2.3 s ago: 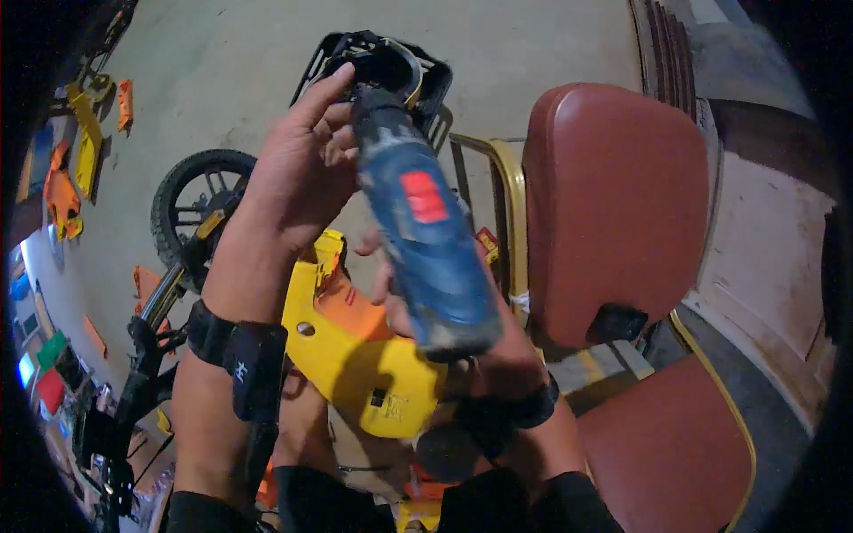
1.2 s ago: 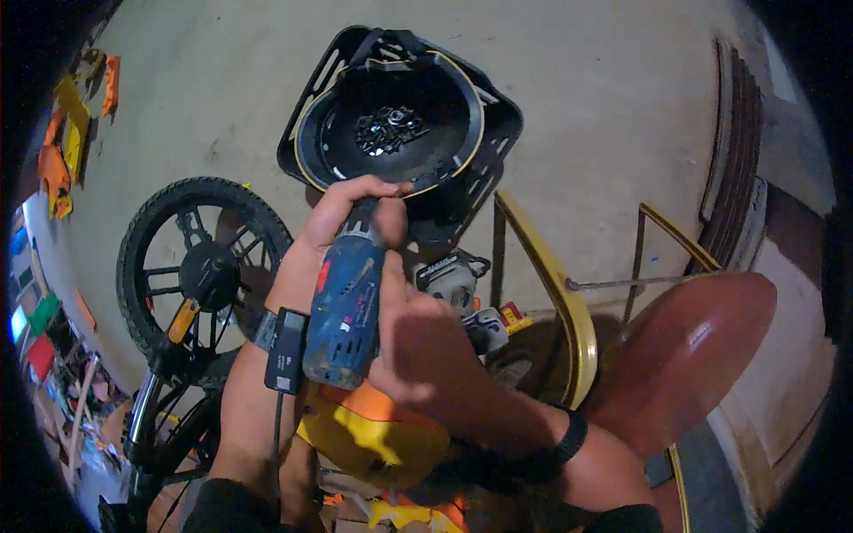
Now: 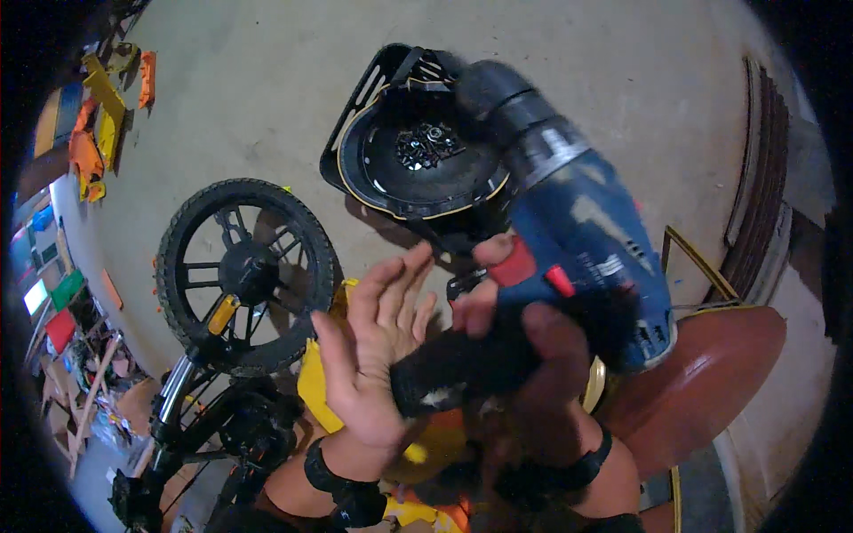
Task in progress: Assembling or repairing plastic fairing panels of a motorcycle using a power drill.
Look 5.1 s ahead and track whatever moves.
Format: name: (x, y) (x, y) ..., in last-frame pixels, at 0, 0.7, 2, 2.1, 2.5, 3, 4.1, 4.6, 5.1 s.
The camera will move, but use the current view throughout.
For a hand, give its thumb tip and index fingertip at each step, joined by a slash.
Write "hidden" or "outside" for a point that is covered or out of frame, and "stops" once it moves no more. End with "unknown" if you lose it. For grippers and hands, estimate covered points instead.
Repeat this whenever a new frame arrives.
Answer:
blue cordless drill: (580, 240) (406, 316) (396, 337) (400, 335) (414, 317) (433, 305) (368, 439) (346, 482) (311, 502)
metal screwdriver bit: hidden hidden hidden hidden hidden hidden (209, 404) (202, 469) hidden
left hand: (308, 312)/(393, 257) (390, 161)/(390, 186) (383, 206)/(388, 204) (388, 198)/(394, 195) (438, 137)/(447, 143) (447, 159)/(446, 153) (186, 395)/(186, 369) (201, 472)/(191, 456) (205, 440)/(230, 461)
right hand: (538, 298)/(489, 246) (398, 371)/(402, 291) (405, 388)/(405, 286) (404, 385)/(410, 281) (403, 379)/(447, 247) (414, 390)/(481, 259) (364, 498)/(338, 398) (329, 516)/(329, 450) (316, 511)/(316, 458)

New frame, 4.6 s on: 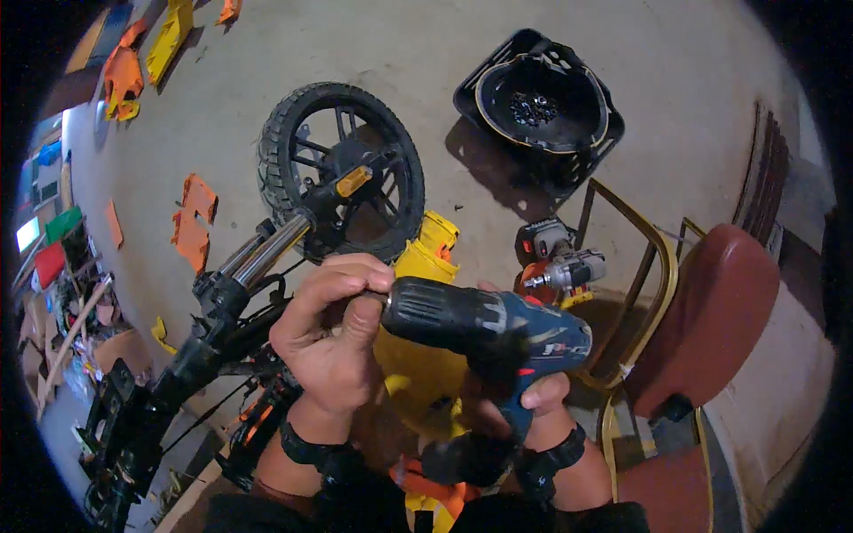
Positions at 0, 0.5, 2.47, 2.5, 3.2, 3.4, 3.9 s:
blue cordless drill: (520, 336) (464, 379) (526, 451) (529, 451) (534, 469) (554, 497) (548, 515)
yellow and orange fairing assembly: (424, 366) (424, 366) (424, 366) (424, 366) (486, 468) outside (448, 484)
metal screwdriver bit: (377, 296) hidden hidden hidden (525, 402) (546, 432) hidden
left hand: (371, 302)/(361, 275) (344, 286)/(377, 318) (430, 436)/(446, 420) (434, 429)/(444, 412) (461, 403)/(446, 382) (475, 476)/(454, 469) (491, 466)/(494, 461)
right hand: (495, 387)/(489, 311) (450, 405)/(453, 338) (494, 471)/(503, 444) (496, 471)/(505, 445) (501, 490)/(507, 464) (521, 519)/(522, 487) (521, 529)/(523, 518)

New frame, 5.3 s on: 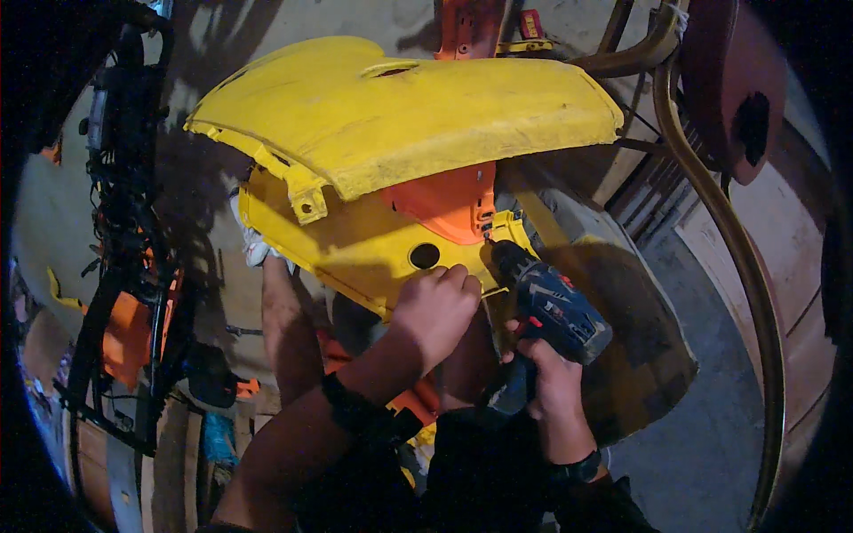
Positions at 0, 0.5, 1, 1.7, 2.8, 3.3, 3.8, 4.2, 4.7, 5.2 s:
blue cordless drill: (552, 306) (547, 304) (545, 297) (555, 291) (557, 300) (563, 295) (562, 297) (563, 300) (565, 303) (582, 321)
yellow and orange fairing assembly: (407, 187) (408, 187) (410, 189) (415, 195) (417, 189) (420, 190) (417, 190) (416, 184) (413, 180) (420, 174)
left hand: (458, 307)/(461, 294) (460, 308)/(463, 295) (467, 310)/(469, 298) (475, 305)/(477, 296) (478, 307)/(479, 296) (473, 309)/(473, 299) (474, 305)/(476, 293) (475, 301)/(478, 292) (476, 296)/(472, 287) (482, 286)/(447, 278)
right hand: (526, 343)/(522, 321) (522, 338)/(524, 313) (518, 331)/(523, 311) (539, 307)/(549, 292) (539, 326)/(526, 318) (542, 325)/(530, 312) (541, 327)/(527, 313) (541, 327)/(528, 313) (540, 332)/(527, 314) (556, 357)/(547, 324)

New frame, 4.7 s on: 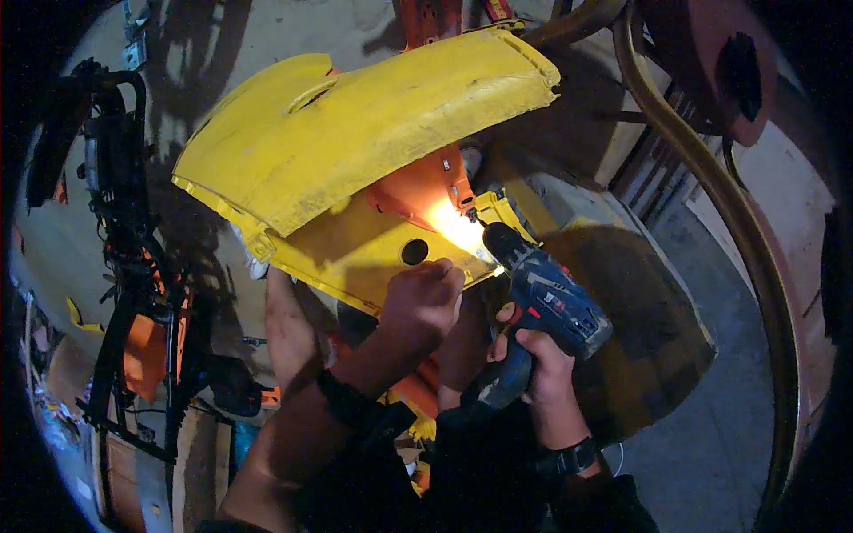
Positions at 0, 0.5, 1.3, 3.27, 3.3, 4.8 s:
blue cordless drill: (550, 298) (572, 317) (551, 290) (585, 327) (578, 327) (536, 309)
yellow and orange fairing assembly: (380, 184) (386, 177) (392, 163) (398, 180) (395, 181) (394, 192)
left hand: (459, 295)/(452, 287) (462, 285)/(427, 280) (448, 260)/(438, 231) (407, 315)/(402, 297) (400, 323)/(397, 303) (429, 326)/(426, 315)
right hand: (523, 331)/(510, 312) (542, 358)/(534, 322) (550, 336)/(539, 298) (552, 372)/(550, 349) (552, 374)/(550, 350) (515, 347)/(504, 332)

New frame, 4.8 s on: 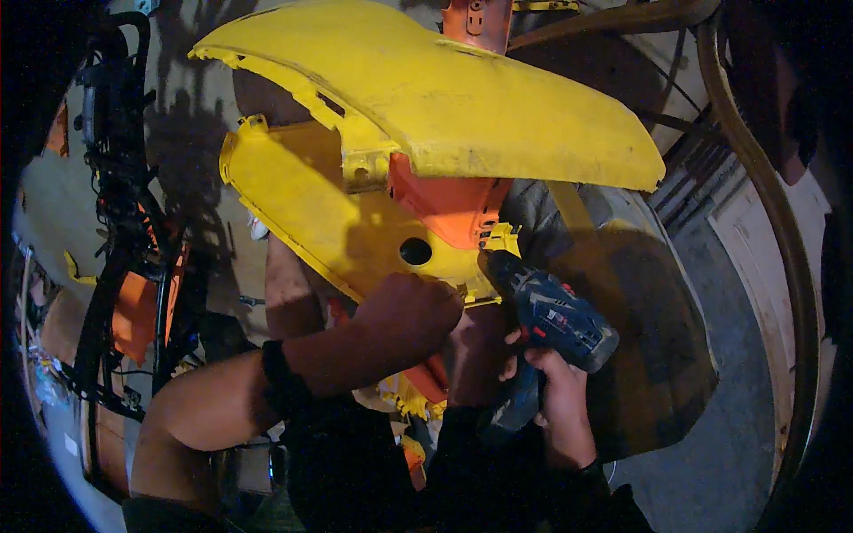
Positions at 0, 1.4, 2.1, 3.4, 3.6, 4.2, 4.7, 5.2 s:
blue cordless drill: (557, 317) (553, 320) (549, 320) (538, 320) (537, 320) (565, 331) (541, 355) (540, 400)
yellow and orange fairing assembly: (420, 167) (421, 171) (420, 173) (421, 152) (431, 155) (450, 142) (438, 139) (424, 146)
left hand: (441, 318)/(438, 304) (455, 326)/(452, 319) (444, 328)/(445, 311) (466, 265)/(464, 261) (472, 271)/(468, 268) (468, 291)/(455, 286) (399, 269)/(381, 268) (345, 249)/(321, 257)
right hand: (530, 354)/(520, 335) (528, 351)/(518, 335) (518, 344)/(516, 333) (529, 344)/(515, 328) (530, 348)/(515, 333) (541, 367)/(533, 339) (506, 393)/(506, 357) (487, 431)/(491, 382)

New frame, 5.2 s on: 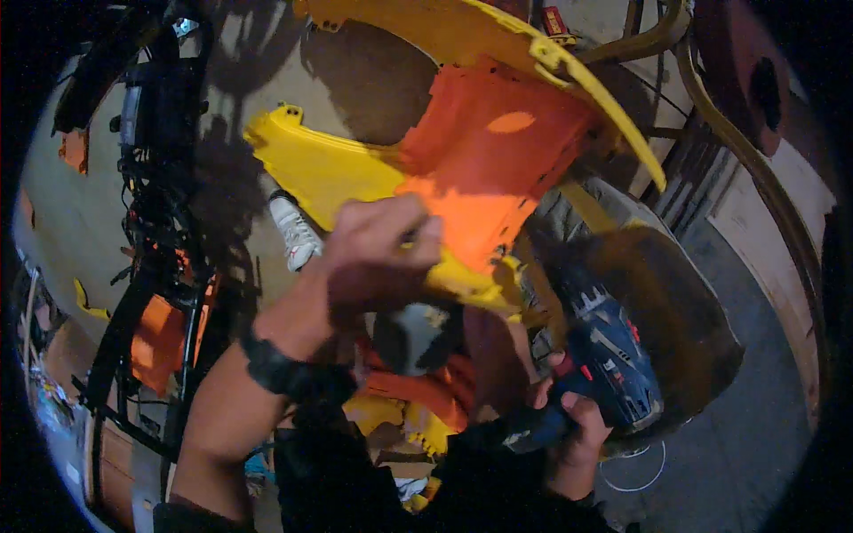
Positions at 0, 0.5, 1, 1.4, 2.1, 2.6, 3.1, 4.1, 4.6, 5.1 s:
blue cordless drill: (608, 362) (563, 310) (583, 311) (600, 346) (585, 391) (575, 371) (555, 389) (540, 343) (540, 345) (545, 347)
yellow and orange fairing assembly: (473, 160) (395, 190) (392, 211) (408, 227) (408, 227) (408, 227) (411, 239) (412, 232) (409, 235) (400, 241)
metal screwdriver bit: hidden (453, 207) (513, 153) (572, 198) (609, 295) (553, 275) (534, 262) (505, 243) stops
left hand: (437, 228)/(414, 238) (317, 281)/(302, 280) (340, 284)/(322, 272) (202, 288)/(211, 300) (475, 322)/(480, 322) (480, 271)/(485, 266) (505, 242)/(508, 221) (507, 231)/(509, 217) (508, 234)/(516, 232) (503, 238)/(504, 249)
right hand: (568, 401)/(558, 361) (539, 324)/(526, 280) (502, 334)/(485, 303) (566, 371)/(554, 341) (547, 402)/(547, 366) (544, 396)/(552, 339) (519, 387)/(532, 340) (502, 361)/(518, 327) (503, 364)/(522, 333) (512, 367)/(528, 337)

